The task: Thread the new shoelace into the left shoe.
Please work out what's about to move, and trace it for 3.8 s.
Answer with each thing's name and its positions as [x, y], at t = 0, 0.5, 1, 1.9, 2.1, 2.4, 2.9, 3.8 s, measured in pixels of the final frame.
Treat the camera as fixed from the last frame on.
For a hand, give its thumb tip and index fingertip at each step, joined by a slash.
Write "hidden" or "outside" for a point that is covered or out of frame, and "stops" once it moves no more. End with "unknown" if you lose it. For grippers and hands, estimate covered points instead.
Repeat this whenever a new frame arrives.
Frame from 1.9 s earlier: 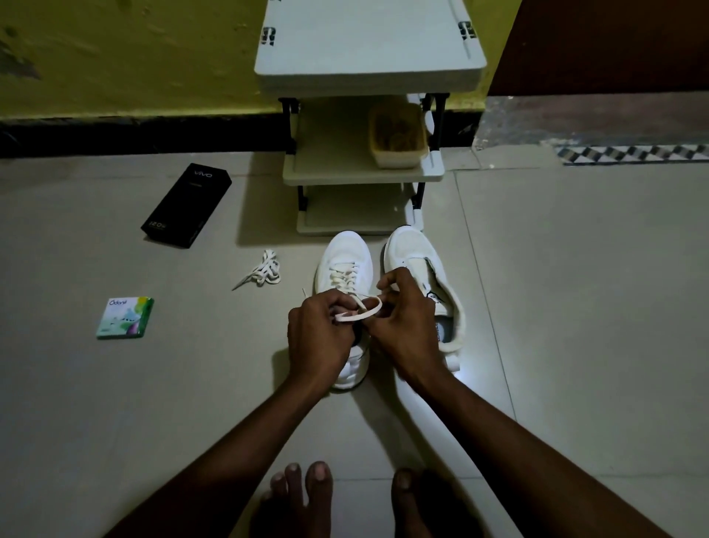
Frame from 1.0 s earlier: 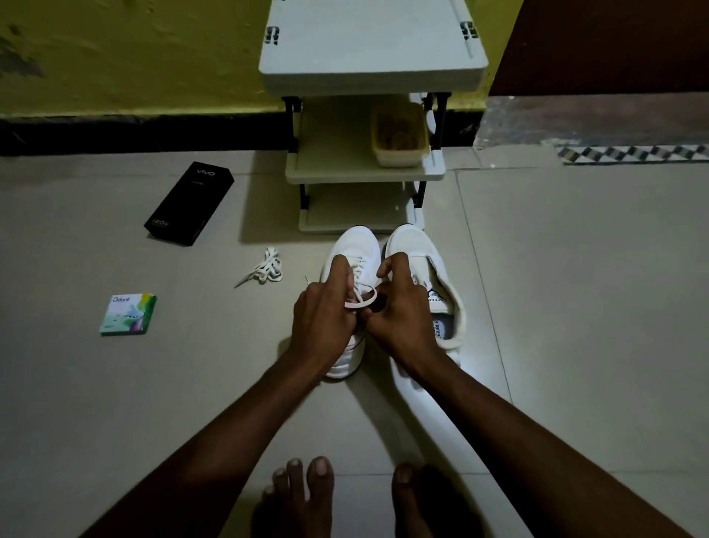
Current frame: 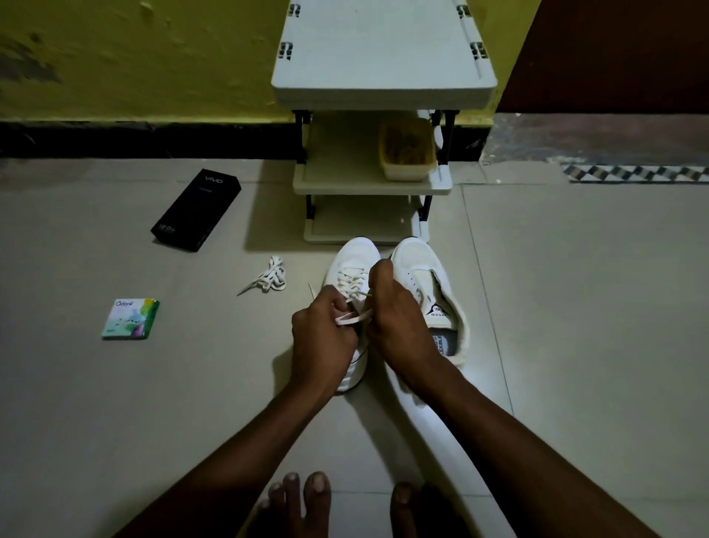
left hand: [350, 317]/[348, 312] [352, 314]/[359, 310] [352, 315]/[359, 311] [344, 320]/[339, 303] [336, 315]/[333, 309] [333, 315]/[333, 313] [335, 315]/[328, 314] [330, 262]/[337, 258]
right hand: [365, 302]/[371, 290] [382, 295]/[399, 277] [372, 295]/[361, 289] [384, 307]/[377, 299] [418, 251]/[410, 246] [383, 306]/[381, 296] [384, 306]/[387, 292] [393, 249]/[395, 240]

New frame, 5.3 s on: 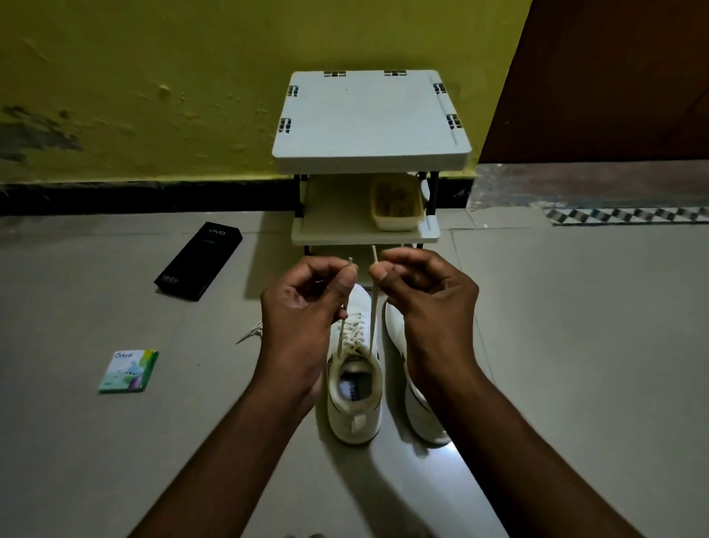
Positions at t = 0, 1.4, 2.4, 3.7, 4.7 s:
white shoelace: [356, 326] [351, 341] [339, 340] [354, 335] [353, 339]
left hand: [355, 274]/[351, 268] [315, 370]/[316, 379] [311, 330]/[317, 333] [354, 340]/[345, 334] [335, 331]/[342, 343]
right hand: [377, 271]/[386, 255] [385, 358]/[374, 344] [338, 375]/[327, 354] [382, 328]/[366, 318] [361, 336]/[374, 344]

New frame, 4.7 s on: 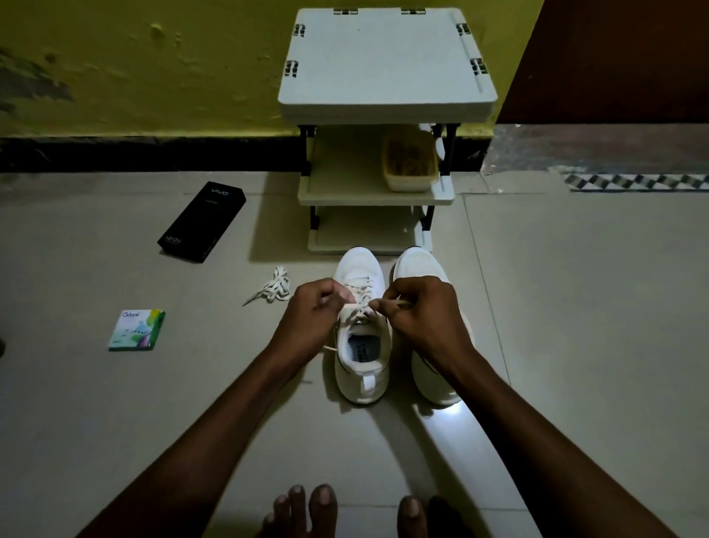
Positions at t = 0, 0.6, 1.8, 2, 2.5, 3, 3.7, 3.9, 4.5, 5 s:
left hand: [344, 293]/[351, 305] [328, 310]/[326, 315] [346, 293]/[353, 297] [347, 307]/[354, 298] [351, 310]/[361, 294] [347, 300]/[348, 298] [361, 284]/[360, 289] [356, 280]/[357, 294] [370, 306]/[367, 305] [349, 290]/[353, 287]
right hand: [371, 299]/[384, 307] [412, 330]/[418, 328] [382, 288]/[372, 296] [375, 298]/[369, 292] [378, 309]/[365, 303] [385, 294]/[386, 298] [371, 312]/[358, 304] [386, 292]/[374, 285] [378, 300]/[373, 290] [373, 305]/[374, 305]

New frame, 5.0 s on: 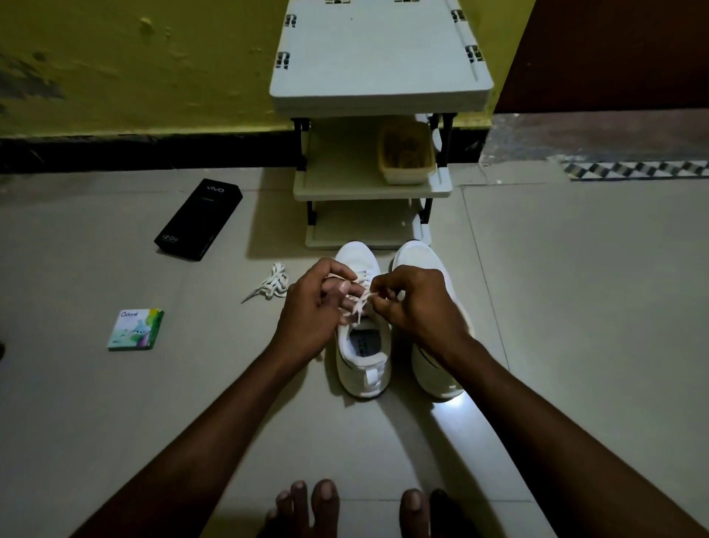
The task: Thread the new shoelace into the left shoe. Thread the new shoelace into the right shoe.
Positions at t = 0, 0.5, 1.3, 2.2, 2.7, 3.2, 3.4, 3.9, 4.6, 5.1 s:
white shoelace: [361, 298] [358, 298] [357, 305] [356, 309] [356, 309] [356, 309] [355, 310] [343, 301] stops
white shoelace: [273, 283] [273, 283] [273, 283] [273, 283] [273, 283] [273, 283] [273, 283] [269, 284] [267, 292] [258, 328]
left hand: [347, 285]/[350, 282] [342, 297]/[346, 295] [323, 310]/[327, 309] [320, 314]/[320, 311] [320, 315]/[319, 313] [321, 312]/[324, 310] [317, 310]/[321, 310] [253, 302]/[259, 294] [201, 303]/[203, 291] [255, 328]/[265, 332]
right hand: [372, 299]/[372, 299] [377, 300]/[372, 290] [395, 310]/[392, 310] [397, 316]/[396, 315] [397, 316]/[395, 315] [388, 316]/[384, 318] [384, 314]/[381, 311] [307, 291]/[304, 278] [289, 280]/[295, 289] [279, 275]/[283, 276]

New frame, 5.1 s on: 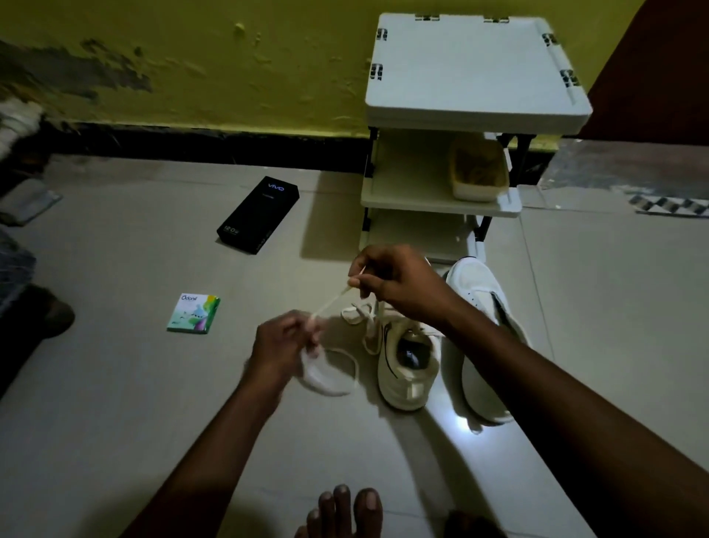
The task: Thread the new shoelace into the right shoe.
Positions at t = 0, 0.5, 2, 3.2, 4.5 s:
white shoelace: [330, 327] [327, 339] [418, 411] [508, 442] [470, 422]
left hand: [314, 327]/[325, 332] [304, 341]/[311, 349] [426, 444]/[410, 437] [510, 345]/[511, 339] [482, 278]/[485, 284]
right hand: [352, 278]/[354, 279] [374, 276]/[379, 274] [446, 345]/[445, 341] [531, 334]/[522, 330] [510, 322]/[515, 298]

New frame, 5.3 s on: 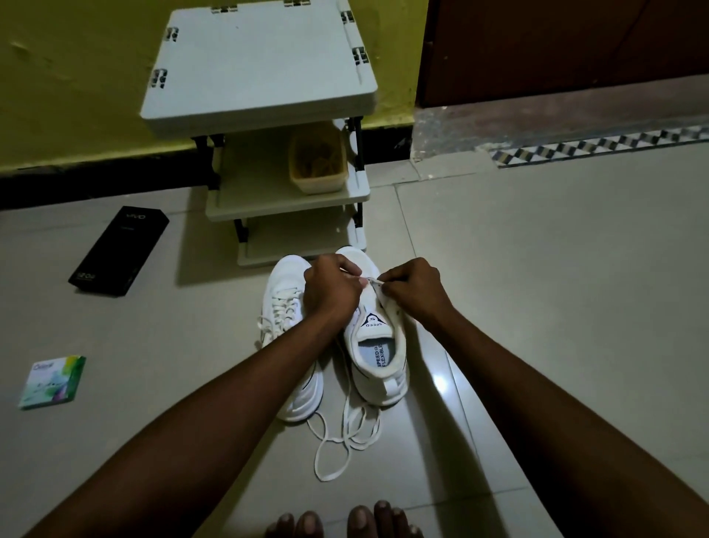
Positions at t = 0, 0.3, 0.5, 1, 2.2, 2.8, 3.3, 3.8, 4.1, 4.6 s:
right hand: [391, 288]/[376, 284] [388, 288]/[376, 284] [387, 285]/[378, 282] [387, 288]/[378, 283] [381, 285]/[381, 279] [382, 289]/[381, 284] [377, 286]/[378, 284] [377, 281]/[375, 283] [391, 275]/[384, 274] [383, 284]/[391, 285]

